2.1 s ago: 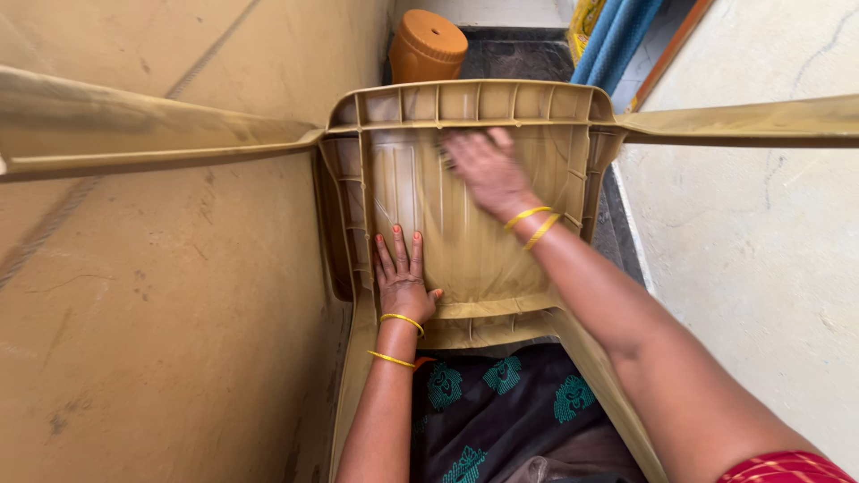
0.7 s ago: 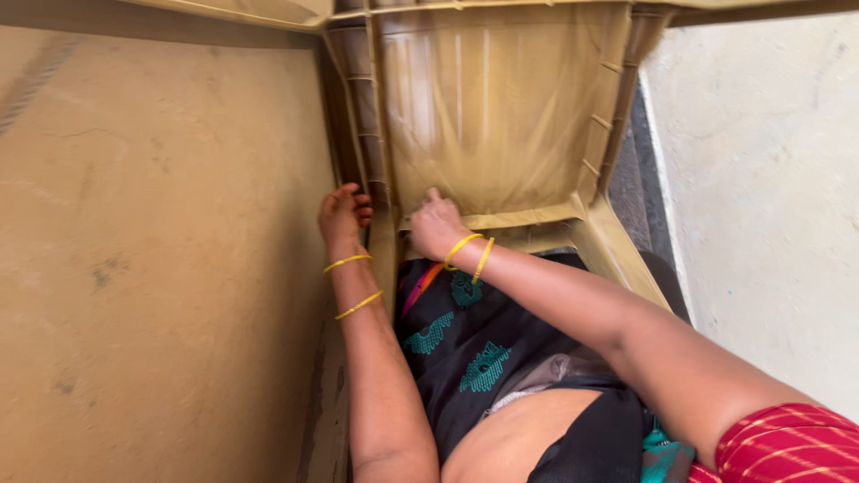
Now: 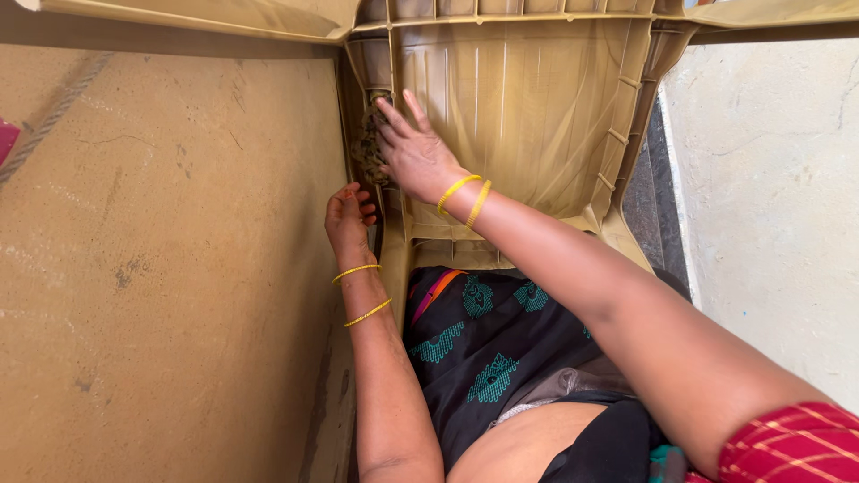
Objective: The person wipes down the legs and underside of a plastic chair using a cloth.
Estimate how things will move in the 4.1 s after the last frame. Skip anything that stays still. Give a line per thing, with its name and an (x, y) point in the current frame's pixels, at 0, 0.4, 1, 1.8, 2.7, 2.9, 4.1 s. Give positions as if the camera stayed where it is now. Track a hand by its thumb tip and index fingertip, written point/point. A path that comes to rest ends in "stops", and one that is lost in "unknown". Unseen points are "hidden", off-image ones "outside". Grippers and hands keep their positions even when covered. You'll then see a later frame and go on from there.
yellow and black patterned cloth: (374, 134) (378, 174) (380, 205) (400, 270) (707, 142) (717, 108) (633, 6)
tan plastic chair: (503, 127) (509, 133) (517, 125) (508, 118) (528, 139) (528, 139) (504, 130)
left hand: (351, 192)/(357, 185) (370, 205)/(373, 202) (378, 218)/(372, 214) (382, 261)/(383, 255) (654, 167)/(661, 123) (642, 71)/(662, 5) (583, 53)/outside
right hand: (383, 171)/(385, 138) (394, 208)/(393, 174) (398, 227)/(404, 211) (412, 296)/(414, 289) (704, 154)/(702, 145) (711, 122)/(713, 121) (643, 21)/(637, 23)

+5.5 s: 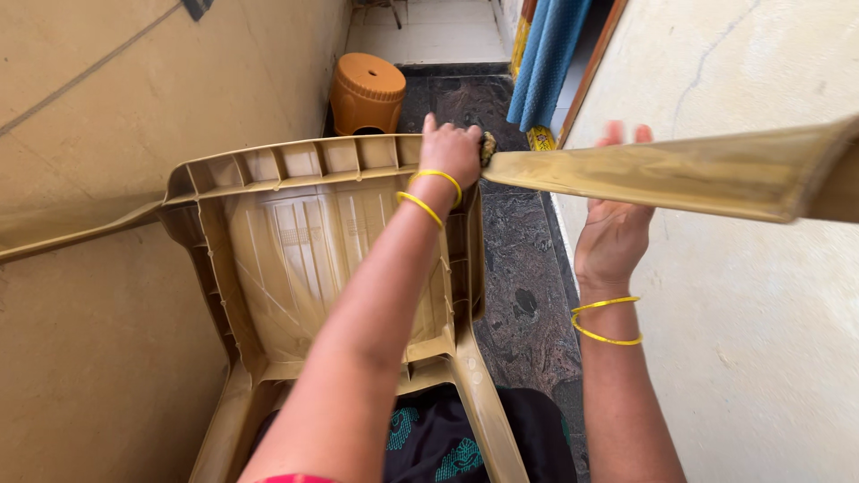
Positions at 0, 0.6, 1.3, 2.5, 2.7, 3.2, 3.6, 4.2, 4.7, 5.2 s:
yellow and black patterned cloth: (483, 145) (523, 162) outside hidden hidden outside outside (599, 214) (498, 225) (508, 217)
tan plastic chair: (336, 268) (337, 287) outside (323, 356) (315, 352) (338, 347) (376, 332) (353, 312) (360, 314) (380, 310)
left hand: (469, 145)/(471, 139) (518, 168)/(508, 164) outside (649, 106)/(667, 139) (662, 115)/(666, 157) (672, 113)/(678, 154) (681, 110)/(692, 98) (599, 103)/(614, 115) (613, 132)/(611, 114) (622, 111)/(638, 128)
right hand: (669, 187)/(655, 142) (596, 175)/(573, 148) (818, 347)/(797, 278) unknown

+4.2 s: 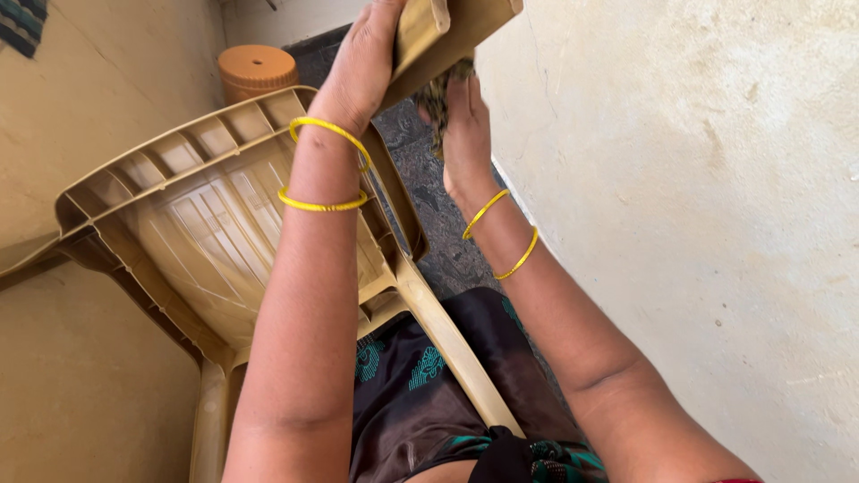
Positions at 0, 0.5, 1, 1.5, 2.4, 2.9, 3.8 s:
yellow and black patterned cloth: (440, 97) (385, 146) (377, 131) (392, 124) (494, 5) (480, 7) hidden
tan plastic chair: (235, 241) (239, 240) (243, 226) (241, 230) (219, 243) (212, 252) (211, 255)
left hand: outside (392, 10)/outside outside/(424, 2) outside/(428, 2) outside/(435, 14) outside/(429, 18) outside/(427, 11)
right hand: (457, 81)/(430, 73) (387, 120)/(391, 125) (383, 86)/(374, 75) (396, 77)/(391, 56) (470, 13)/outside (451, 13)/outside unknown

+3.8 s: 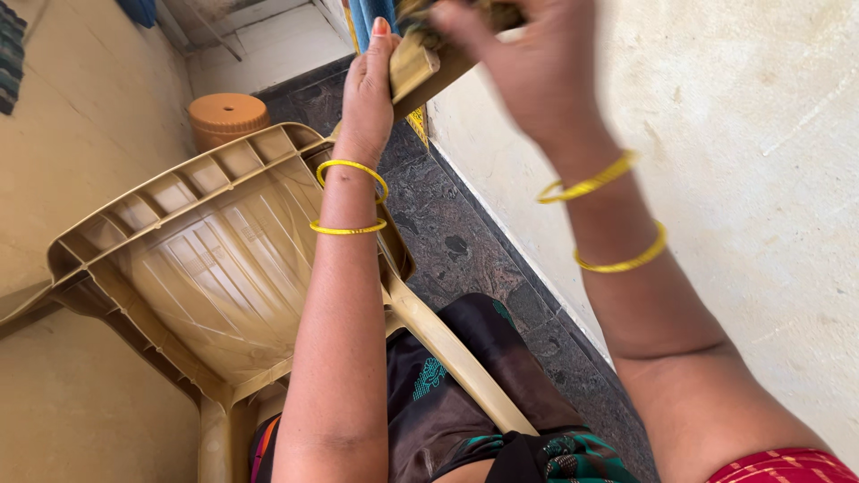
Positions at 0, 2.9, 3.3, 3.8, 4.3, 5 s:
yellow and black patterned cloth: hidden (470, 34) (546, 182) (398, 266) (275, 272) (294, 188)
tan plastic chair: (231, 275) (235, 268) (225, 284) (236, 277) (236, 277) (250, 262)
left hand: (373, 30)/(407, 46) (378, 33)/(412, 54) (365, 36)/(404, 58) (314, 263)/(332, 255) (229, 240)/(233, 242) (321, 207)/(304, 185)

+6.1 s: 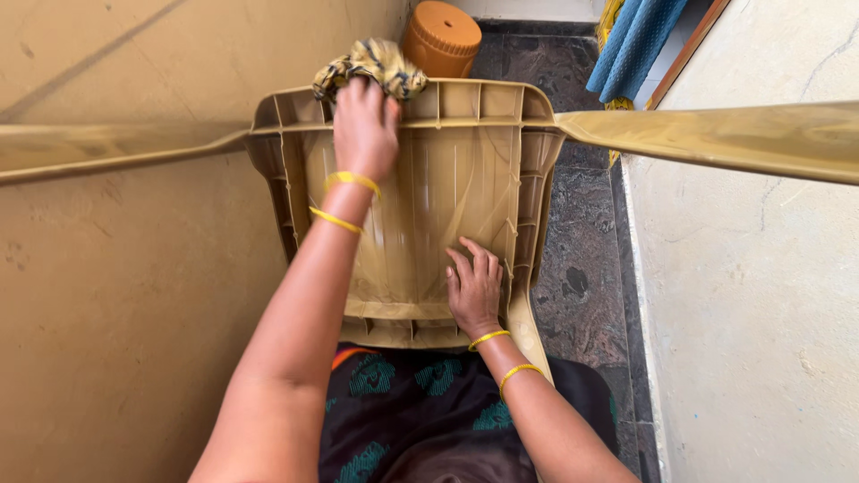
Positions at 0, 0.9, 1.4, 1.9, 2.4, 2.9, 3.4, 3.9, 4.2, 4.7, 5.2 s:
yellow and black patterned cloth: (369, 71) (383, 107) (388, 128) (447, 214) (453, 102) (456, 116) (423, 228) (279, 145) (274, 163) (315, 178) (313, 213)
tan plastic chair: (413, 215) (389, 213) (395, 224) (402, 224) (399, 211) (404, 219) (421, 222) (416, 217) (419, 218) (423, 214) (404, 224)
left hand: (392, 104)/(374, 92) (391, 159)/(395, 123) (401, 181)/(406, 143) (367, 238)/(369, 213) (442, 132)/(434, 105) (441, 178)/(431, 112) (409, 241)/(404, 233) (341, 248)/(294, 210) (332, 262)/(308, 217) (336, 257)/(312, 220) (305, 268)/(286, 239)
right hand: (449, 270)/(450, 249) (397, 130)/(404, 106) (412, 138)/(421, 138) (499, 189)/(493, 191) (484, 124)/(485, 97) (500, 122)/(489, 116) (446, 220)/(446, 209) (312, 147)/(290, 125) (286, 186)/(279, 152) (300, 194)/(308, 182) (330, 227)/(321, 212)

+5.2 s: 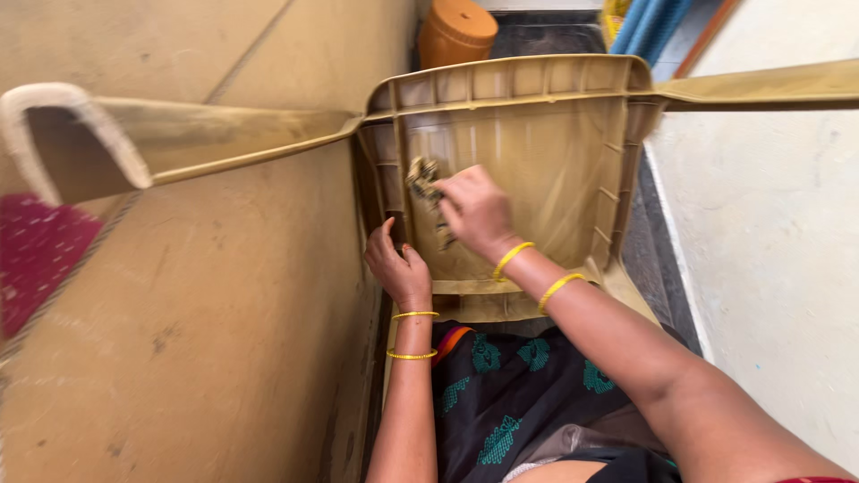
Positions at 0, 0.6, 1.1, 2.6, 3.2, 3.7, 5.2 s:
yellow and black patterned cloth: (429, 188) (564, 123) (425, 159) (573, 235) (639, 90) (628, 127) (609, 116)
tan plastic chair: (507, 195) (491, 186) (499, 186) (506, 200) (529, 197) (520, 189) (506, 189)
left hand: (405, 246)/(389, 218) (414, 200)/(392, 160) (412, 201)/(389, 159) (549, 257)/(550, 226) (616, 87)/(622, 72) (626, 92)/(638, 90) (582, 148)/(598, 108)
right hand: (445, 201)/(437, 186) (532, 161)/(554, 124) (424, 198)/(408, 170) (593, 253)/(592, 227) (638, 232)/(667, 199) (603, 246)/(615, 210) (620, 141)/(636, 102)

